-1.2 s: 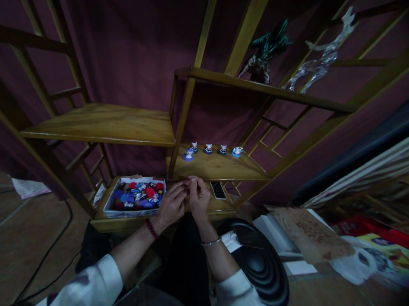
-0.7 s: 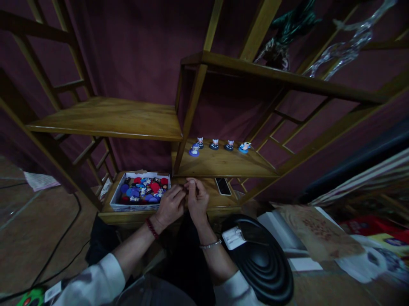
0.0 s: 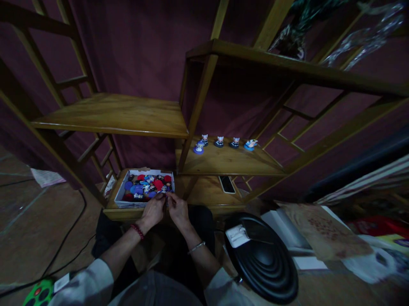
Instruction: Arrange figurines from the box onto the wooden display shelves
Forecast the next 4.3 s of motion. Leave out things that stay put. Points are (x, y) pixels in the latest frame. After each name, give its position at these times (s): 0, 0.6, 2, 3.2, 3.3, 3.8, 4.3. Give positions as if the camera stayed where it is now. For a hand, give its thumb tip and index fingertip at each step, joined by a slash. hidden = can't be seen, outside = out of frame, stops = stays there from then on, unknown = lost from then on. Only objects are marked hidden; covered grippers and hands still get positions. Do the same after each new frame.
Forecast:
left hand: (163, 204)/(168, 201) (159, 200)/(157, 201) (147, 186)/(150, 184) (149, 182)/(151, 180) stops
right hand: (170, 197)/(165, 193) (167, 198)/(162, 195) (161, 193)/(158, 193) stops

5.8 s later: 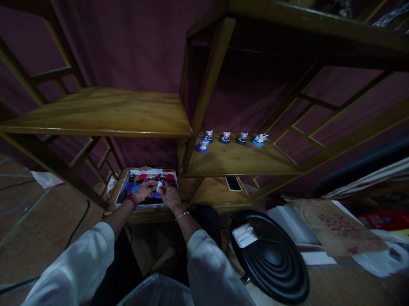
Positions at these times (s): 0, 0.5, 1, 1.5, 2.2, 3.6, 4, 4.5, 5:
left hand: (156, 187)/(158, 185) (159, 188)/(160, 187) (139, 184)/(143, 183) (141, 189)/(143, 187) (142, 191)/(144, 190) unknown

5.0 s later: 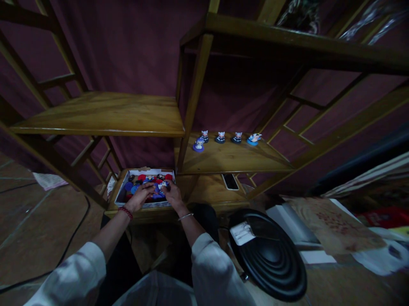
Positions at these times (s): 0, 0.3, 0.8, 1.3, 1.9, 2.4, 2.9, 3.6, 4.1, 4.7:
white and purple cat figurine: (166, 185) (168, 186) (176, 192) (178, 194) (181, 196) (184, 197) (187, 198) (187, 200) stops
round purple figurine base: (157, 189) (159, 189) (165, 193) (168, 194) (172, 197) (175, 198) (177, 199) (177, 200) stops
left hand: (158, 188)/(156, 185) (160, 188)/(160, 184) (165, 192)/(166, 187) (167, 192)/(168, 189) (172, 194)/(172, 194) (174, 194)/(175, 196) (175, 197)/(177, 193) (178, 198)/(178, 201) stops
right hand: (163, 187)/(162, 181) (166, 188)/(167, 182) (173, 194)/(174, 187) (176, 197)/(177, 189) (179, 200)/(179, 192) (182, 201)/(182, 192) (185, 201)/(186, 192) (186, 203)/(184, 195) (187, 203)/(186, 195) (189, 203)/(188, 195)

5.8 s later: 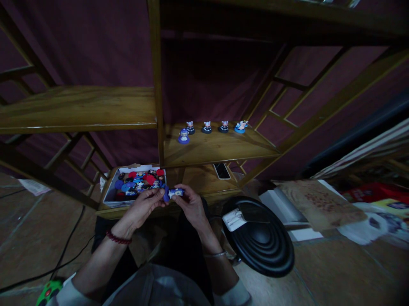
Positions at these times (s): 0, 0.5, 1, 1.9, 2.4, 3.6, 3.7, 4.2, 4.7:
left hand: (165, 191)/(168, 196) (168, 192)/(169, 195) (167, 192)/(168, 195) (166, 193)/(167, 195) (165, 195)/(167, 198) (170, 198)/(171, 193) (169, 197)/(170, 191) (169, 199)/(172, 188) (168, 199)/(173, 188)

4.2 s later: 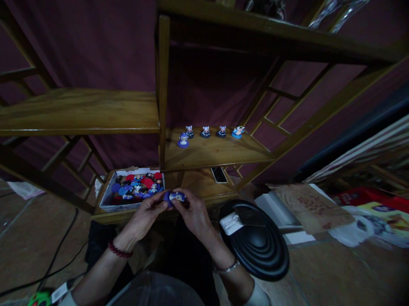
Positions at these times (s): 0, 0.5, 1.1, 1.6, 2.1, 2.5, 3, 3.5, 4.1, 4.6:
white and purple cat figurine: (178, 196) (181, 199) (182, 198) (182, 197) (183, 197) (182, 198) (180, 201) (179, 206) (182, 206) (184, 205)
round purple figurine base: (168, 199) (171, 201) (172, 201) (172, 201) (172, 201) (173, 201) (172, 203) (173, 207) stops
left hand: (169, 202)/(172, 191) (169, 203)/(173, 192) (170, 203)/(174, 195) (170, 201)/(175, 195) (170, 200)/(175, 198) (171, 200)/(176, 199) (171, 202)/(176, 204) (174, 207)/(179, 206) (176, 209)/(178, 213) (177, 211)/(180, 209)
right hand: (175, 199)/(172, 192) (179, 202)/(175, 194) (180, 202)/(178, 194) (180, 201)/(177, 193) (181, 201)/(179, 194) (181, 201)/(179, 193) (180, 204)/(173, 198) (180, 207)/(171, 203) (178, 209)/(175, 209) (176, 207)/(176, 205)

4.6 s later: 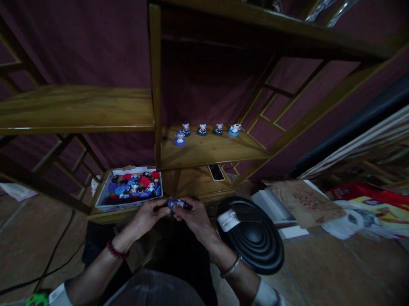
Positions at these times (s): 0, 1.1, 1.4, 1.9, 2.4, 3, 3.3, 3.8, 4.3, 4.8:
white and purple cat figurine: (180, 204) (182, 196) (184, 196) (186, 197) (189, 191) (200, 184) (209, 179) (219, 164) (217, 160) (216, 164)
round purple figurine base: (171, 205) (174, 199) (176, 200) (178, 199) (182, 196) (194, 190) (205, 186) (215, 172) (213, 167) (212, 171)
left hand: (173, 210)/(177, 208) (175, 203)/(176, 192) (177, 203)/(178, 193) (182, 204)/(180, 193) (182, 198)/(184, 189) (195, 192)/(197, 183) (208, 188)/(208, 180) (217, 174)/(216, 167) (216, 169)/(216, 163) (219, 172)/(218, 165)
right hand: (172, 206)/(172, 205) (181, 199)/(180, 189) (182, 201)/(181, 191) (184, 200)/(184, 192) (188, 197)/(188, 181) (199, 192)/(200, 177) (209, 186)/(208, 172) (217, 177)/(217, 161) (214, 172)/(213, 159) (214, 168)/(211, 162)

